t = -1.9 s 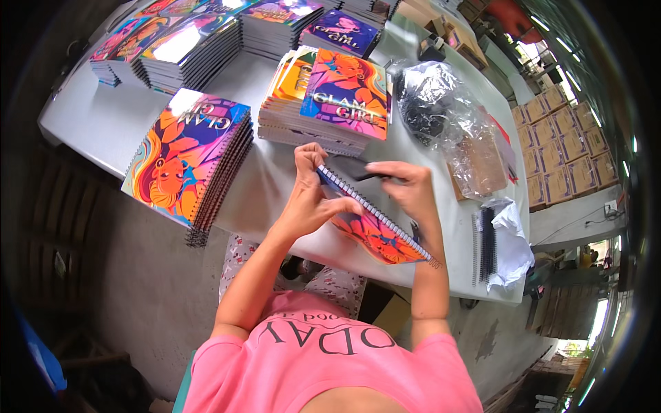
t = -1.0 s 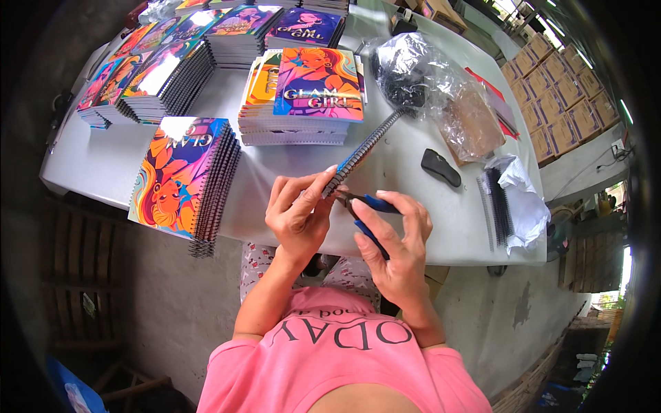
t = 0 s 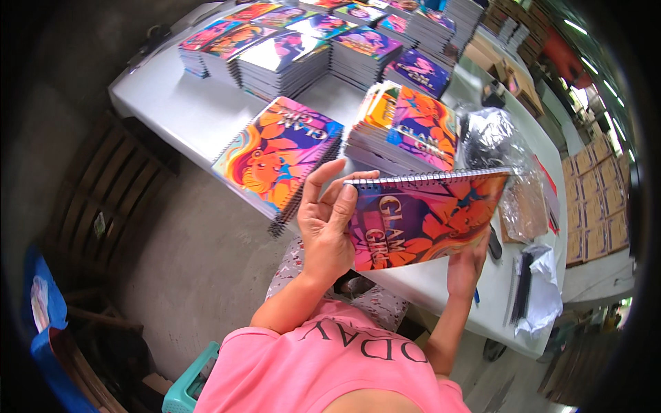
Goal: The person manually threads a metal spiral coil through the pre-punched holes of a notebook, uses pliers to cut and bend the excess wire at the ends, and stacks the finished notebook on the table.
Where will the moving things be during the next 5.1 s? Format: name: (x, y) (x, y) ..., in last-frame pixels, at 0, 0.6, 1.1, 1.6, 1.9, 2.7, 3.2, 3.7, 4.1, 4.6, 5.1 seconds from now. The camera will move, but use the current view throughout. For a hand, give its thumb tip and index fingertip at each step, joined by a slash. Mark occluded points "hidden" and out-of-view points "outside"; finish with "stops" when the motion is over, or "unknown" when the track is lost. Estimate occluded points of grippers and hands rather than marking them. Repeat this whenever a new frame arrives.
orange Glam Girl notebook: (423, 219) (275, 150) stops
orange Glam Girl notebook: (423, 126) (423, 126) (423, 126) (426, 130) (407, 186) (398, 245) (398, 229) (392, 227) (391, 228) (392, 225) (397, 221)
black spiral coil: hidden hidden hidden hidden hidden hidden hidden (471, 261) (467, 264) (468, 268) (467, 283)
bunch of spare spiral coils: hidden hidden hidden hidden hidden (520, 293) (513, 287) (497, 268) stops
left hand: (347, 188)/(339, 158) (217, 156)/(213, 150) (204, 168)/(197, 159) (409, 149)/(373, 118) (381, 193)/(380, 185) (397, 239)/(381, 185) (421, 259)/(428, 256) (433, 260)/(438, 245) (443, 263)/(436, 242) (441, 261)/(439, 235) (439, 268)/(436, 238)
right hand: (470, 244)/(481, 210) (334, 123)/(333, 108) (336, 118)/(350, 92) (444, 158)/(475, 152) (412, 232)/(456, 218) (413, 262)/(422, 257) (506, 275)/(518, 274) (465, 262)/(470, 250) (457, 266)/(465, 256) (462, 264)/(466, 245) (499, 250)/(497, 234)

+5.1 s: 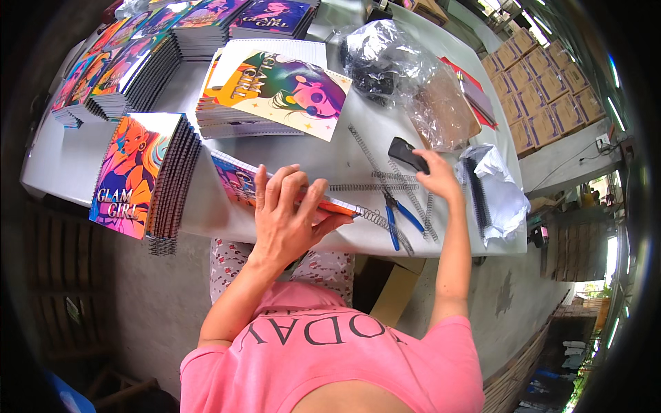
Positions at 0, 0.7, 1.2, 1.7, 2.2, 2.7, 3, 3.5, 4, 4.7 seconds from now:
orange Glam Girl notebook: (271, 188) (257, 192) (286, 201) (296, 207) (297, 201) (304, 203) (300, 204) (285, 160) (287, 160) (298, 159)
blue-handled pliers: (399, 216) (399, 216) (399, 216) hidden hidden hidden hidden (392, 207) (339, 232) (291, 229)
black rubber pad: (408, 155) (349, 188) (379, 184) (343, 196) (295, 159) (301, 155) (289, 103) (301, 70) stops
black spiral coil: (385, 224) (371, 222) (363, 215) (351, 214) (312, 186) (312, 195) (309, 191) (284, 146) (292, 141) (306, 146)
left hand: (345, 219)/(322, 189) (342, 218)/(304, 202) (324, 206)/(281, 173) (308, 201)/(261, 174) (292, 197)/(256, 167) (295, 200)/(241, 160) (265, 175)/(240, 162) (237, 178)/(230, 166) (254, 179)/(243, 159) (269, 196)/(266, 169)
right hand: (426, 165)/(417, 149) (363, 184)/(351, 179) (352, 190)/(345, 178) (334, 186)/(316, 182) (310, 165)/(296, 154) (297, 169)/(276, 151) (307, 104)/(282, 86) (387, 226)/(404, 224) (346, 247)/(352, 229) (286, 247)/(284, 204)

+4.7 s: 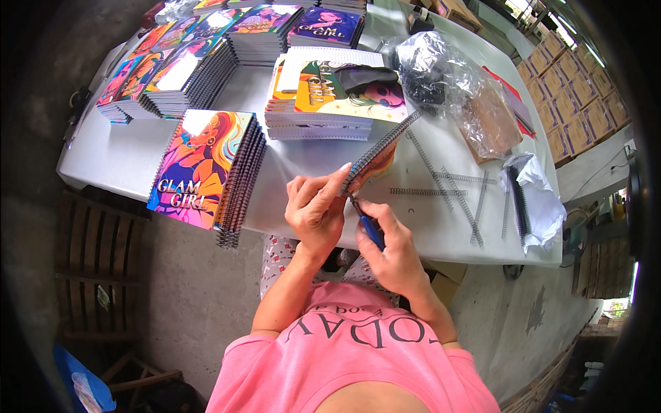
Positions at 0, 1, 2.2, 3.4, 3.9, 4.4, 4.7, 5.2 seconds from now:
orange Glam Girl notebook: (374, 160) (240, 252) (201, 165) stops
cream and purple Glam Girl notebook: (346, 88) (346, 88) (346, 88) (353, 94) (359, 69) (344, 223) (341, 230) (406, 200)
blue-handled pliers: (368, 223) (414, 211) stops
black rubber pad: (366, 76) (366, 76) (366, 76) (375, 154) (326, 176) stops
black spiral coil: (378, 149) (248, 199) (232, 179) stops
left hand: (341, 194)/(345, 167) (189, 222)/(141, 192) (143, 213)/(127, 205) (348, 160)/(355, 143) (320, 160)/(251, 129) (312, 226)/(297, 207) (315, 226)/(287, 199) (361, 201)/(351, 186)
right hand: (357, 242)/(358, 201) (291, 212)/(279, 166) (402, 70)/(423, 51) (380, 66)/(392, 59) (401, 63)/(416, 50) (381, 229)/(417, 185) (365, 238)/(383, 209) (421, 217)/(431, 212)

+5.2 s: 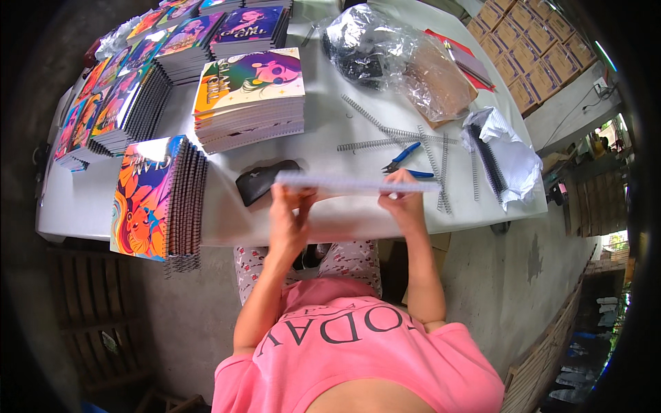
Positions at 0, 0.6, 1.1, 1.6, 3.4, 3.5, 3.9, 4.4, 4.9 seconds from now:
cream and purple Glam Girl notebook: (354, 186) (292, 203) (282, 207) (282, 210) (275, 208) (275, 206) (268, 195) (251, 204) (269, 203)
black rubber pad: (265, 180) (265, 180) (265, 180) (265, 180) (281, 161) (297, 153) (386, 171) (352, 201) (301, 168)
black spiral coil: (370, 119) (370, 119) (372, 83) (370, 156) (372, 207) (372, 206) (373, 192) (386, 201) (339, 193)
left hand: (311, 195)/(297, 183) (342, 211)/(339, 189) (359, 213)/(328, 210) (360, 207)/(333, 195) (320, 217)/(290, 210) (320, 215)/(290, 206) (340, 197)/(305, 191) (332, 202)/(296, 183) (313, 200)/(258, 188)
right hand: (380, 198)/(388, 192) (389, 127)/(392, 111) (384, 88)/(363, 69) (387, 186)/(374, 173) (300, 165)/(287, 151) (311, 153)/(301, 143) (371, 179)/(366, 176) (351, 179)/(332, 177) (335, 163)/(311, 161)

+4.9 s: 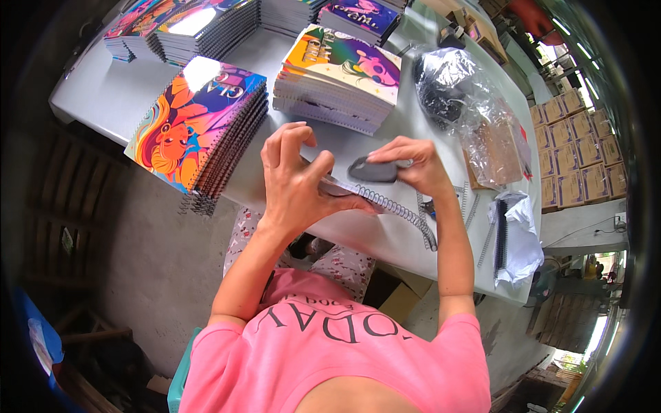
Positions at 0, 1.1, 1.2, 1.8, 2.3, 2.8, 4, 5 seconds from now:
cream and purple Glam Girl notebook: (336, 188) (355, 194) (359, 203) (333, 189) (346, 148) (357, 148) (379, 153) (180, 94)
blue-handled pliers: (428, 209) (428, 209) (428, 209) (428, 209) (428, 209) (428, 209) (363, 232) (417, 228)
black rubber pad: (373, 170) (361, 150) (327, 184) (304, 138) stops
black spiral coil: (400, 210) (375, 196) (381, 210) (348, 180) (354, 137) (368, 144) (394, 156) (125, 78)
left hand: (364, 203)/(322, 167) (345, 191)/(293, 146) (344, 196)/(293, 147) (272, 152)/(271, 155) (295, 161)/(289, 147) (318, 166)/(312, 150) (343, 190)/(359, 172) (101, 151)/(93, 137)
right hand: (395, 179)/(382, 168) (359, 170)/(347, 152) (347, 172)/(332, 154) (423, 184)/(423, 168) (471, 227)/(473, 230) (430, 225)/(442, 216) (364, 242)/(365, 210) (259, 61)/(279, 27)

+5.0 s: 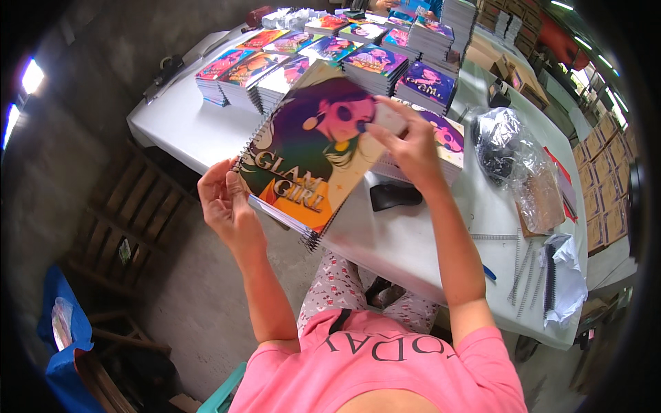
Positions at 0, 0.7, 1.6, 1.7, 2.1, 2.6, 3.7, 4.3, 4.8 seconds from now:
cream and purple Glam Girl notebook: (315, 148) (305, 165) stops
cream and purple Glam Girl notebook: (439, 132) (439, 132) (405, 251) (398, 246) (413, 232) (412, 232) (412, 232) (415, 234) (415, 241)
black spiral coil: (263, 122) (273, 146) stops
black spiral coil: (494, 236) (494, 236) (494, 236) (494, 236) (494, 236) (482, 244) (494, 261) (489, 260) (484, 265)
left hand: (236, 176)/(229, 163) (224, 184)/(225, 171) (394, 239)/(383, 210) (392, 237)/(378, 210) (437, 236)/(427, 210) (447, 245)/(447, 235) (466, 263)/(454, 243) (464, 260)/(457, 235) (455, 262)/(438, 244)
right hand: (374, 132)/(384, 105) (377, 135)/(395, 114) (432, 262)/(443, 253) (426, 263)/(436, 251) (429, 261)/(437, 258) (502, 229)/(520, 228) (482, 270)/(480, 259) stops

